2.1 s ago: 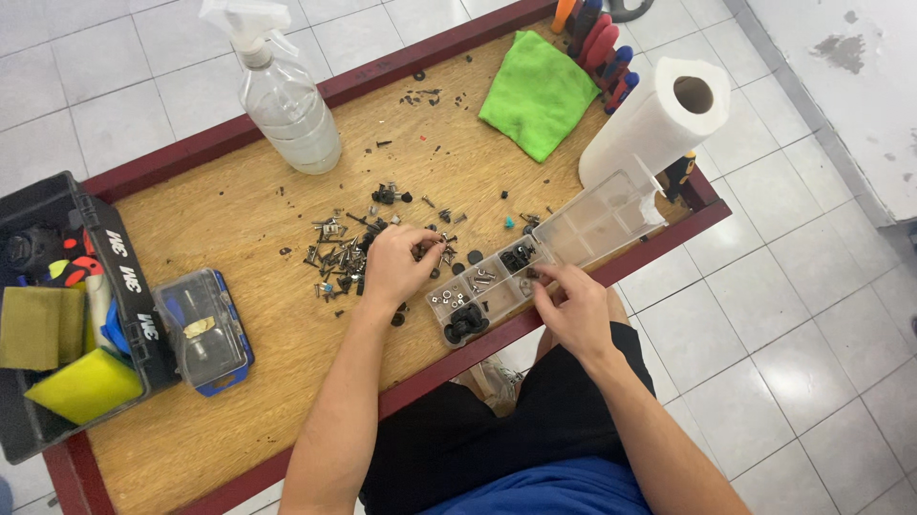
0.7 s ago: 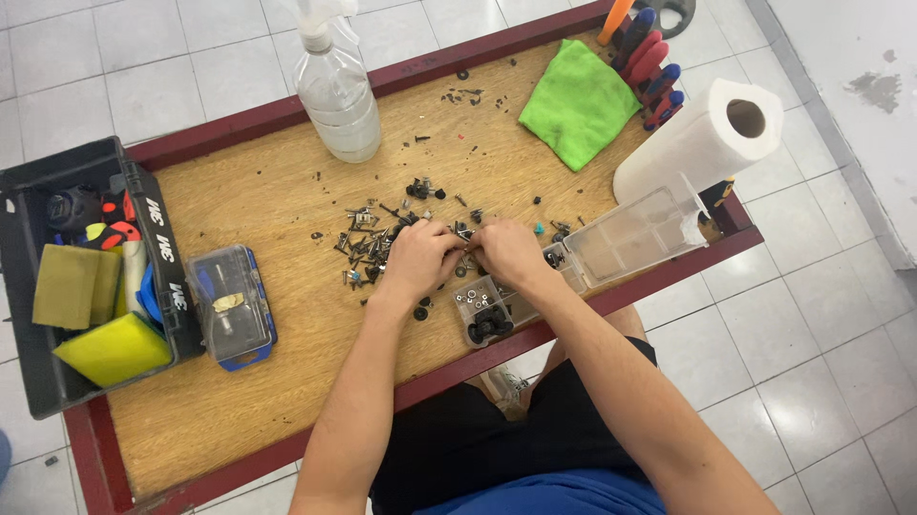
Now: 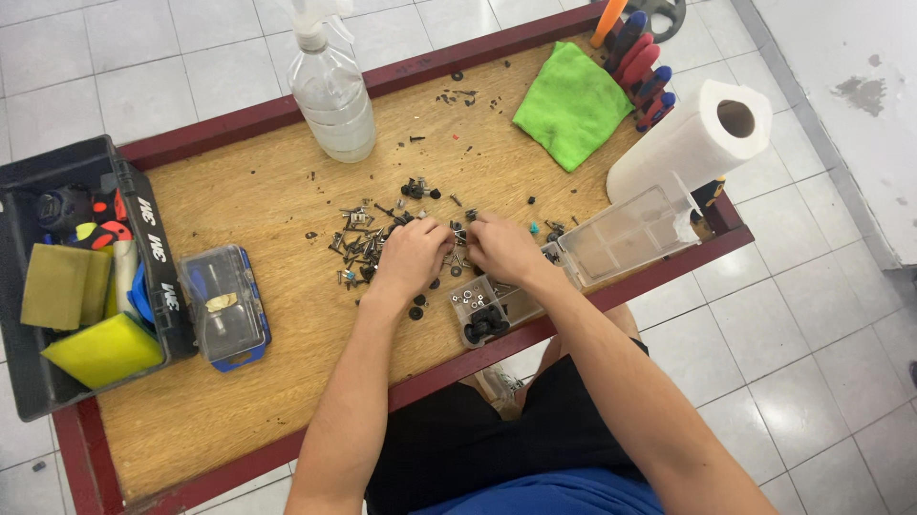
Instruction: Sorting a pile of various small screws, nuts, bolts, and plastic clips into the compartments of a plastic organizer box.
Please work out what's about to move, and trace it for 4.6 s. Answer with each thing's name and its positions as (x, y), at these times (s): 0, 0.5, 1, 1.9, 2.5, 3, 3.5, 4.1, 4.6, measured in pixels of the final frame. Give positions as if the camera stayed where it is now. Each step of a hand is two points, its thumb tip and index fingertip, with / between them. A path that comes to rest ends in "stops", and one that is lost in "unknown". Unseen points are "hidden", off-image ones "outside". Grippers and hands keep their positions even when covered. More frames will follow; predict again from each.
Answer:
small dark screw: (468, 229) (511, 266) hidden hidden hidden hidden hidden hidden hidden
small silver screw: (456, 235) (471, 245) (486, 253) hidden hidden hidden hidden hidden hidden
small silver screw: hidden hidden hidden hidden (472, 258) (499, 268) (505, 272) stops
left hand: (450, 253)/(448, 251) (468, 251)/(474, 243) (485, 260)/(485, 239) (461, 266)/(467, 260) (465, 267)/(468, 266) (493, 276)/(496, 273) (485, 260)/(487, 258) (471, 271)/(476, 263) (464, 280)/(462, 268)
right hand: (470, 256)/(476, 253) (510, 275)/(514, 271) (508, 283)/(504, 266) (511, 287)/(505, 278) (509, 289)/(503, 280) (506, 280)/(500, 270) (508, 278)/(501, 275) (519, 282)/(512, 278) (521, 283)/(512, 280)

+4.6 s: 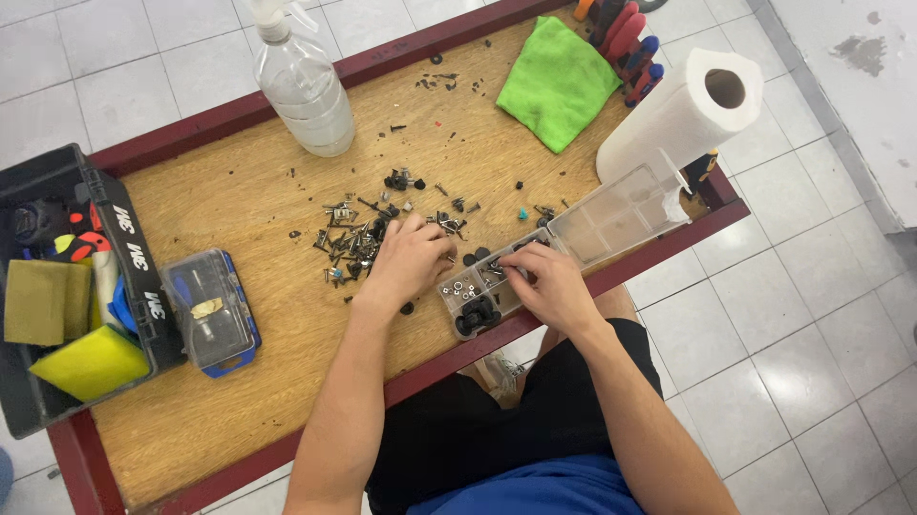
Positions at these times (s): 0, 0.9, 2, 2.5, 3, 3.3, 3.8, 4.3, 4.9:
left hand: (452, 273)/(449, 261) (485, 277)/(486, 270) (445, 262)/(444, 252) (451, 261)/(451, 258) (494, 268)/(493, 269) (477, 247)/(478, 256) (455, 257)/(456, 250) (470, 255)/(469, 261) (486, 263)/(487, 275)
right hand: (509, 274)/(500, 271) (493, 273)/(488, 268) (503, 271)/(496, 267) (501, 276)/(497, 270) (497, 276)/(495, 272) (503, 273)/(497, 273) (505, 272)/(503, 270) (499, 278)/(495, 272) (489, 274)/(486, 270)

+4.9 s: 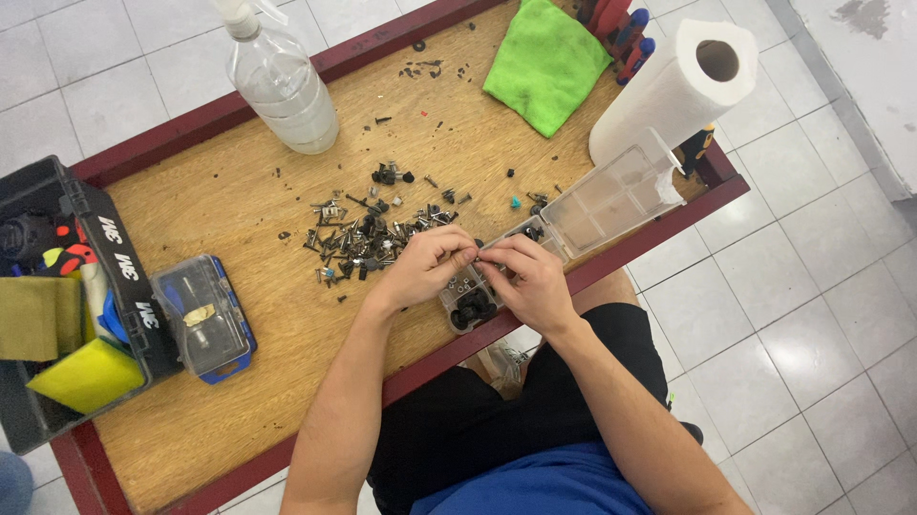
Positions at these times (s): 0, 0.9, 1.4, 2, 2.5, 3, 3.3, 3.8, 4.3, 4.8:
left hand: (478, 255)/(479, 268) (417, 262)/(416, 255) (427, 259)/(418, 257) (433, 258)/(426, 251) (433, 247)/(429, 237) (408, 231)/(408, 235) (393, 229)/(390, 225) (412, 241)/(411, 236) (420, 241)/(419, 237) (463, 253)/(463, 245)
right hand: (480, 267)/(477, 263) (484, 267)/(486, 267) (492, 272)/(493, 276) (497, 275)/(502, 281) (500, 277)/(506, 284) (501, 276)/(505, 277) stops

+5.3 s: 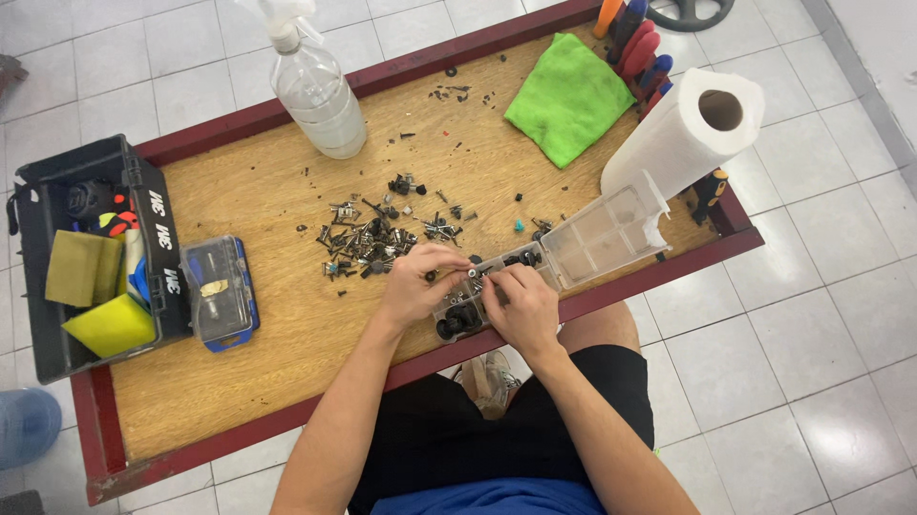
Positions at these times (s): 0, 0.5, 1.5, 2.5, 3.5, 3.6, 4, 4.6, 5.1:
silver round-head screw: hidden hidden hidden hidden hidden hidden hidden (458, 240) (472, 254)
left hand: (471, 280)/(471, 271) (475, 283)/(482, 272) (418, 234)/(426, 229) (470, 263)/(470, 259) (444, 250)/(441, 240) (447, 251)/(442, 238) (450, 248)/(449, 239) (456, 236)/(464, 226) (474, 257)/(481, 239)

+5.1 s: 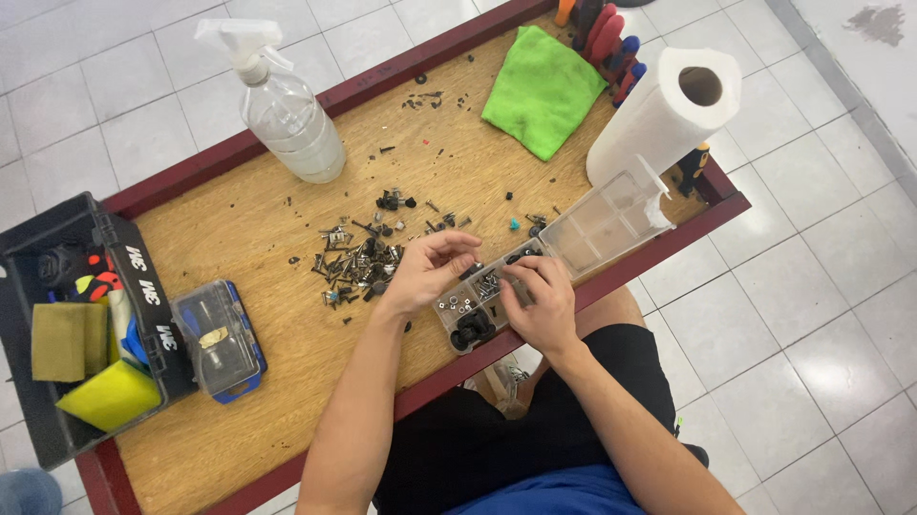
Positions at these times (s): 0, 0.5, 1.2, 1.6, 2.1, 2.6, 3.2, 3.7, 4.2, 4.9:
silver round-head screw: (477, 262) (492, 277) hidden hidden hidden hidden hidden hidden hidden hidden
short silver screw: hidden hidden hidden (459, 248) (475, 254) (487, 271) hidden hidden hidden hidden
short silver bolt: hidden hidden hidden hidden hidden hidden hidden (451, 237) (460, 243) (486, 273)
left hand: (479, 265)/(483, 246) (494, 285)/(499, 259) (455, 261)/(454, 250) (461, 263)/(460, 258) (481, 265)/(477, 238) (487, 281)/(487, 255) (446, 252)/(443, 242) (453, 247)/(458, 241) (464, 257)/(466, 235) (484, 283)/(492, 269)

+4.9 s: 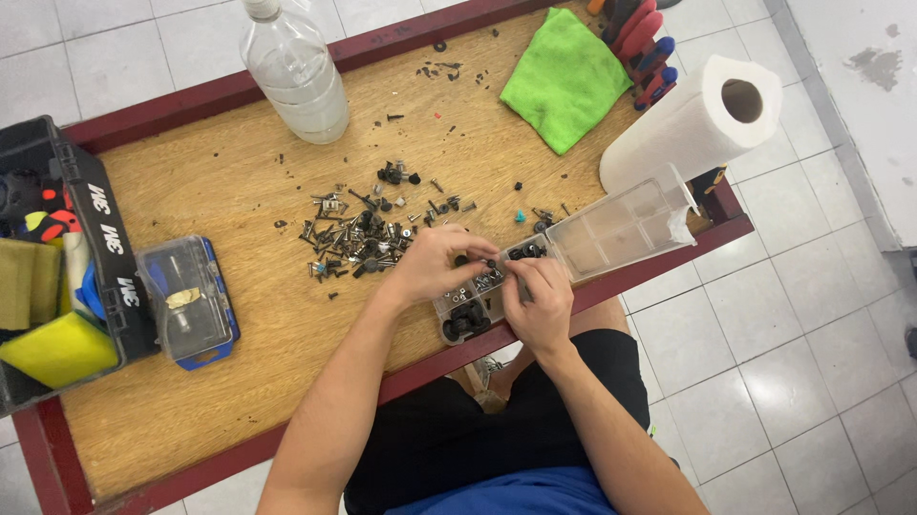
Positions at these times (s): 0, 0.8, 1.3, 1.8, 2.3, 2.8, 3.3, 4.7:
short dark screw: hidden hidden (462, 230) (470, 223) (486, 253) hidden hidden hidden
tiny silver screw: hidden hidden hidden hidden hidden hidden (448, 231) (480, 257)
left hand: (488, 275)/(498, 261) (457, 241)/(456, 227) (460, 242)/(460, 239) (474, 226)/(477, 223) (489, 252)/(492, 252) (468, 243)/(474, 237) (451, 239)/(451, 236) (480, 263)/(486, 260)
right hand: (511, 275)/(505, 271) (509, 275)/(502, 272) (510, 275)/(503, 271) (510, 274)/(504, 270) (512, 273)/(510, 265) (505, 282)/(502, 276) (485, 243)/(480, 234) (481, 269)/(481, 264)

